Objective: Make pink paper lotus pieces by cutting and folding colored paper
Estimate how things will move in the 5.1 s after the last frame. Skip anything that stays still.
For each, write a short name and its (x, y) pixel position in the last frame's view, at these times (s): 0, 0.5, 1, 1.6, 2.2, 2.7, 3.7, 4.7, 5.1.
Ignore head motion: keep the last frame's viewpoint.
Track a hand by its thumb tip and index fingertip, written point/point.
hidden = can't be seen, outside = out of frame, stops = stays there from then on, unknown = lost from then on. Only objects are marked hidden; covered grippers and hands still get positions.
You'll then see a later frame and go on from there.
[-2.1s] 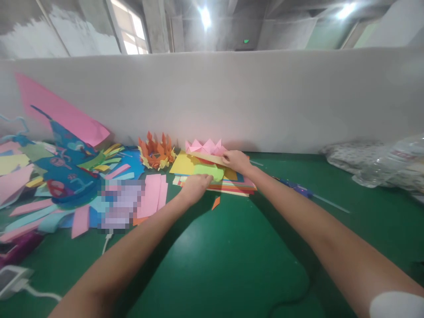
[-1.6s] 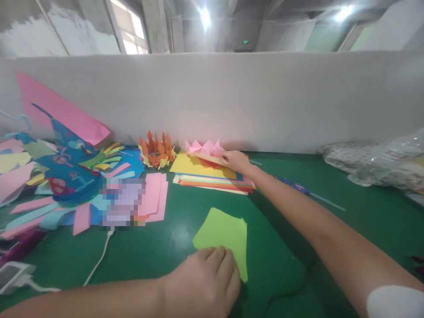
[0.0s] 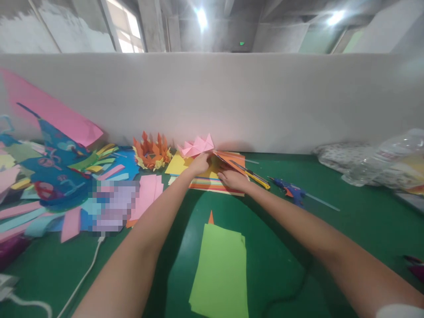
stack of small green paper sheets: (221, 269) (221, 269) (221, 269) (221, 269) (221, 269) (221, 269) (226, 298) (194, 206) (194, 220)
small green paper sheet: hidden hidden hidden (218, 189) (184, 171) (233, 239) (246, 264) (215, 216) (216, 217)
pink paper lotus: (197, 147) (197, 147) (197, 148) (196, 156) stops
left hand: (209, 161)/(215, 157) (209, 164)/(217, 158) (208, 167)/(217, 160) (202, 191)/(202, 179) (182, 200)/(181, 198) (232, 276)/(234, 273) (237, 307)/(230, 289) (193, 201)/(194, 200) (202, 210)/(195, 201)

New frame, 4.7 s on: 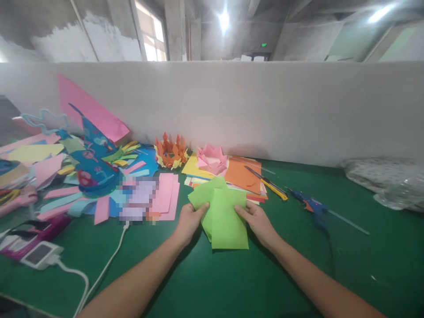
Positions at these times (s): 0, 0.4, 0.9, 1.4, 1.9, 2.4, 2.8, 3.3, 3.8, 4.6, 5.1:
stack of small green paper sheets: (208, 208) (207, 221) (218, 223) (220, 228) (221, 229) (213, 236) stops
small green paper sheet: (229, 220) (231, 221) (230, 219) (233, 230) (226, 231) (215, 238) stops
left hand: (211, 203)/(209, 202) (218, 213)/(210, 203) (209, 201)/(211, 206) (214, 207)/(212, 206) (211, 214)/(203, 196) (199, 208)/(200, 198) (190, 198)/(193, 193) (189, 197)/(195, 192) (187, 194)/(195, 189) (195, 177)/(198, 177) (194, 176)/(195, 175)
right hand: (236, 206)/(231, 200) (236, 207)/(231, 201) (236, 206)/(233, 199) (233, 208)/(231, 204) (231, 213)/(229, 203) (209, 187)/(209, 182) (204, 187)/(205, 183) (201, 185)/(202, 179) (198, 182)/(201, 178) (200, 185)/(200, 183) (203, 193)/(204, 185)

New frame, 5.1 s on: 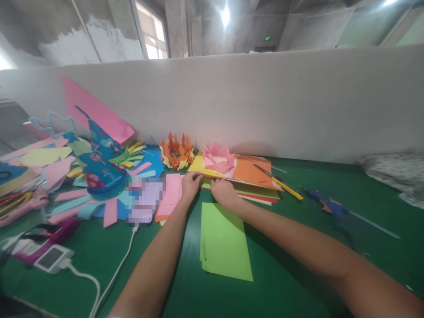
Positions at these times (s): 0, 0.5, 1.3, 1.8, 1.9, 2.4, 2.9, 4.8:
large green paper sheet: hidden hidden hidden hidden hidden (211, 187) (251, 201) (221, 269)
left hand: (201, 176)/(203, 175) (201, 176)/(202, 175) (209, 181)/(209, 180) (210, 188)/(213, 183) (212, 189)/(214, 183) (212, 188)/(213, 182) (208, 187)/(212, 182) (225, 227)/(226, 198)
right hand: (211, 193)/(212, 186) (213, 190)/(213, 182) (213, 184)/(218, 184) (218, 185)/(217, 187) (217, 186)/(217, 188) (220, 189)/(218, 189) (235, 211)/(230, 214) outside

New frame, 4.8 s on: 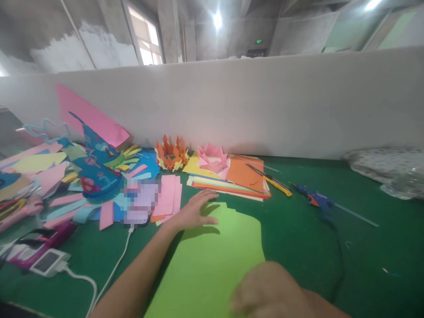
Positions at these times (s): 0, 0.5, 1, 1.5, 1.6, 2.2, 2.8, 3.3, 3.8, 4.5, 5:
large green paper sheet: (212, 261) (226, 238) (225, 235) (234, 251) (236, 256) (228, 240) (218, 223) (223, 208) (231, 205) stops
left hand: (217, 223)/(219, 196) (215, 221)/(214, 201) (207, 213)/(206, 214) (214, 204)/(212, 201) (217, 207)/(213, 194) (215, 200)/(214, 207) (213, 195)/(207, 203) (206, 191)/(204, 197) (211, 195)/(203, 191) (212, 197)/(204, 199) (210, 199)/(209, 198)
right hand: (275, 315)/(246, 312) (255, 205)/(249, 210) (236, 197)/(237, 198) (228, 207)/(227, 207) (227, 208)/(226, 209) (232, 196)/(233, 197) (238, 183)/(239, 177) (237, 201)/(226, 192) (234, 202)/(236, 186) stops

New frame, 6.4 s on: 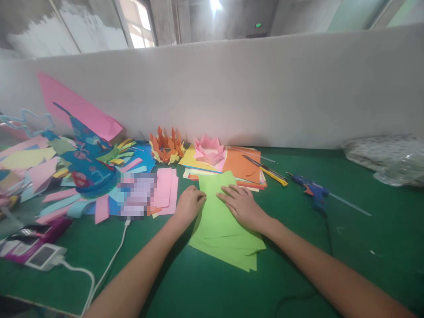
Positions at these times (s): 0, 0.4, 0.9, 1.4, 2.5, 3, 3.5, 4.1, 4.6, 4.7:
large green paper sheet: (220, 208) (221, 207) (222, 206) (224, 206) (213, 199) (213, 199) (201, 195) stops
yellow utility knife: (270, 172) (270, 172) (270, 172) (270, 172) (270, 172) (270, 172) (262, 165) (268, 171) (271, 196) (266, 209)
left hand: (203, 197)/(207, 200) (205, 198)/(214, 198) (208, 201)/(220, 198) (217, 205)/(220, 199) (213, 215)/(229, 206) (220, 215)/(232, 208) (234, 232)/(224, 202) (221, 213)/(218, 215) (220, 207)/(218, 213) (219, 206)/(217, 213)
right hand: (228, 202)/(216, 195) (228, 202)/(219, 193) (231, 193)/(230, 182) (242, 198)/(238, 191) (255, 220)/(247, 221) (223, 177)/(217, 175) (266, 172)/(261, 162) (276, 176)/(271, 164) (278, 197)/(268, 189) (272, 213)/(263, 204)

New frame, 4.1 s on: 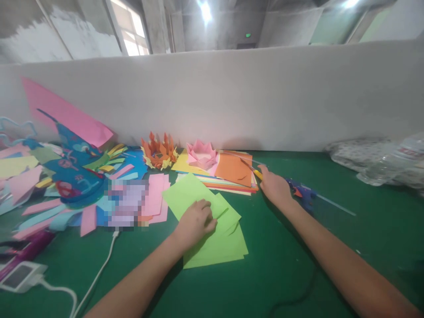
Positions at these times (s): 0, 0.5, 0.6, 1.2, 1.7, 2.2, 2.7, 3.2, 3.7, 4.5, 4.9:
large green paper sheet: (192, 201) (191, 201) (191, 201) (191, 200) (191, 201) (191, 202) (195, 205) (193, 209) (193, 209) (199, 223) (199, 224)
yellow utility knife: (258, 175) (261, 200) (255, 213) (252, 219) (248, 221) (249, 218) (251, 224) (248, 224) (244, 220) (249, 223) (246, 225)
left hand: (213, 220)/(210, 221) (211, 213)/(209, 220) (211, 212)/(209, 219) (215, 211)/(213, 210) (216, 214)/(219, 202) (216, 215)/(217, 200) (216, 212)/(218, 201) (211, 207)/(212, 197) stops
right hand: (266, 179)/(261, 168) (268, 201)/(258, 193) (262, 217)/(254, 209) (256, 222)/(246, 214) (252, 224)/(239, 216) (254, 223)/(241, 215) (256, 228)/(242, 220) (254, 228)/(240, 221) (247, 224)/(235, 217) (254, 226)/(239, 219) (249, 227)/(236, 220)

